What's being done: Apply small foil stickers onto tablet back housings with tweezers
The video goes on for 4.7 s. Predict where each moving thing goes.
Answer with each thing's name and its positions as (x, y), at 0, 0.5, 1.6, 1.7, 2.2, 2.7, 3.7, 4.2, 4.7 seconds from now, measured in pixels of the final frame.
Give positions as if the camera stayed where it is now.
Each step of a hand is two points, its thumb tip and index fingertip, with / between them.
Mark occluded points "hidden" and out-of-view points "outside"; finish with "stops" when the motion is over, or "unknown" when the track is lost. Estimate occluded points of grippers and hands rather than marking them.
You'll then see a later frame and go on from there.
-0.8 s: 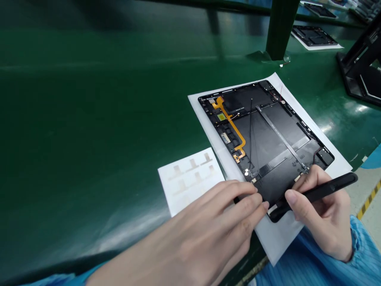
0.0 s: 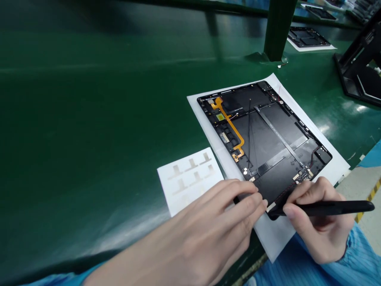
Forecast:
black tweezers: (324, 208) (321, 199) (320, 187) (321, 187) (318, 186) (321, 187) (325, 183) (334, 183) (351, 184)
black tablet back housing on white liner: (264, 144) (264, 144) (264, 144) (264, 144) (264, 144) (264, 144) (264, 144) (270, 144) (231, 106)
small foil sticker: (270, 207) (269, 207) (265, 205) (265, 205) (265, 205) (267, 206) (268, 208) (273, 212) (244, 173)
left hand: (254, 213)/(268, 215) (256, 230)/(266, 223) (258, 230)/(267, 215) (258, 230)/(265, 218) (257, 238)/(262, 228) (263, 225)/(267, 218) unknown
right hand: (279, 207)/(297, 219) (282, 206)/(297, 210) (286, 192)/(299, 199) (287, 192)/(299, 201) (282, 194)/(292, 199) (287, 189)/(296, 200) (289, 188)/(299, 197) (297, 185)/(307, 198) (326, 178)/(328, 189)

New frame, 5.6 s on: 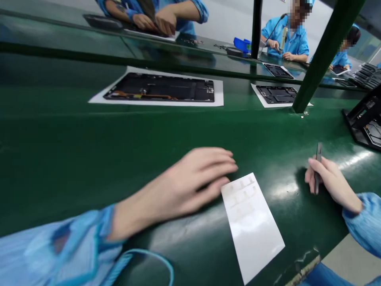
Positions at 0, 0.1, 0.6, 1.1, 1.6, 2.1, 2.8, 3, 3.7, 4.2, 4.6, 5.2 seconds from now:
black tweezers: (318, 165) (301, 136) (311, 142) (322, 150) (335, 159) (322, 148) (269, 156) (269, 156) (266, 155) (330, 171) (340, 189) (336, 191)
black tablet back housing on white liner: (280, 95) (280, 95) (276, 94) (275, 91) (288, 145) (296, 160) stops
small white sheet of foil stickers: (251, 225) (258, 221) (264, 214) (265, 210) (261, 202) (263, 203) (257, 181) stops
small foil sticker: hidden hidden hidden hidden hidden hidden hidden hidden (258, 182) (297, 177) (299, 193) (296, 199)
left hand: (222, 171)/(232, 167) (242, 196)/(251, 195) (253, 190)/(263, 192) (256, 185)/(265, 188) (252, 178)/(263, 178) (258, 191)/(264, 167) (265, 193)/(268, 159) (266, 194)/(266, 169) (266, 192)/(266, 170) (296, 208)/(295, 212) (303, 208)/(295, 218) (300, 201)/(292, 211)
right hand: (304, 155)/(306, 177) (289, 137)/(293, 150) (255, 100)/(258, 95) (259, 92)/(262, 87) (330, 160)/(327, 163) (313, 142)/(311, 172) (255, 166)/(264, 170) (255, 166)/(264, 169) (247, 164)/(262, 170) (318, 177)/(326, 175) (314, 185)/(324, 195) (309, 188)/(318, 198)

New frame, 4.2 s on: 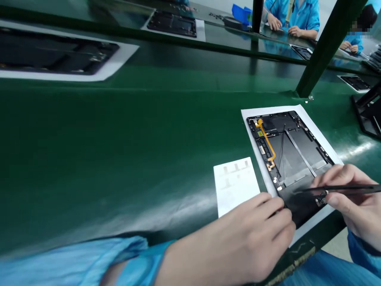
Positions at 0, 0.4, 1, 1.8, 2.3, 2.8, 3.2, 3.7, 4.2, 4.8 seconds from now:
black tweezers: (339, 190) (349, 212) (343, 214) (345, 216) (345, 217) (334, 207) stops
small foil sticker: (292, 191) (296, 208) (292, 211) (293, 211) (292, 210) (290, 209) (289, 208) (290, 209) (290, 209) (294, 212)
left hand: (285, 234)/(285, 233) (295, 238)/(285, 241) (291, 228)/(282, 232) (276, 233)/(285, 235) (278, 230)/(289, 225) (269, 243)/(286, 234) (271, 245)/(287, 236) (273, 242)/(288, 230) (276, 236)/(285, 230) (287, 212)/(290, 213)
right hand: (320, 196)/(332, 195) (314, 201)/(326, 217) (307, 204)/(318, 221) (307, 205)/(321, 224) (308, 205)/(321, 223) (300, 199)/(311, 216) (301, 199)/(312, 217) (301, 203)/(310, 216) (299, 202)/(310, 222) (303, 202)/(314, 223)

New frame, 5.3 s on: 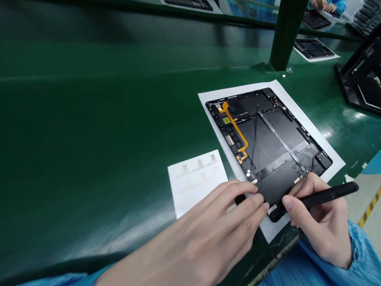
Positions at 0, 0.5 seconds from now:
black tweezers: (316, 198) (322, 208)
left hand: (259, 214)/(269, 213) (259, 216)/(269, 221)
right hand: (281, 196)/(295, 220) (280, 208)/(291, 223)

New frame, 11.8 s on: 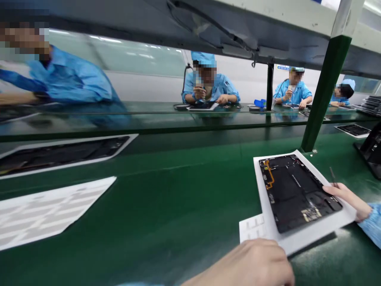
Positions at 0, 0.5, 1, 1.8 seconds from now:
black tweezers: (333, 179) (360, 186) (264, 213) (261, 215)
black tablet back housing on white liner: (296, 191) (311, 218) stops
small white sheet of foil stickers: (256, 234) (271, 269) (270, 273) (270, 273)
left hand: outside (258, 275)/(265, 229) (265, 272)/(264, 220) (267, 274)/(266, 218)
right hand: (316, 187)/(319, 194) (337, 183)/(341, 197) (246, 214)/(256, 222) (250, 223)/(259, 225)

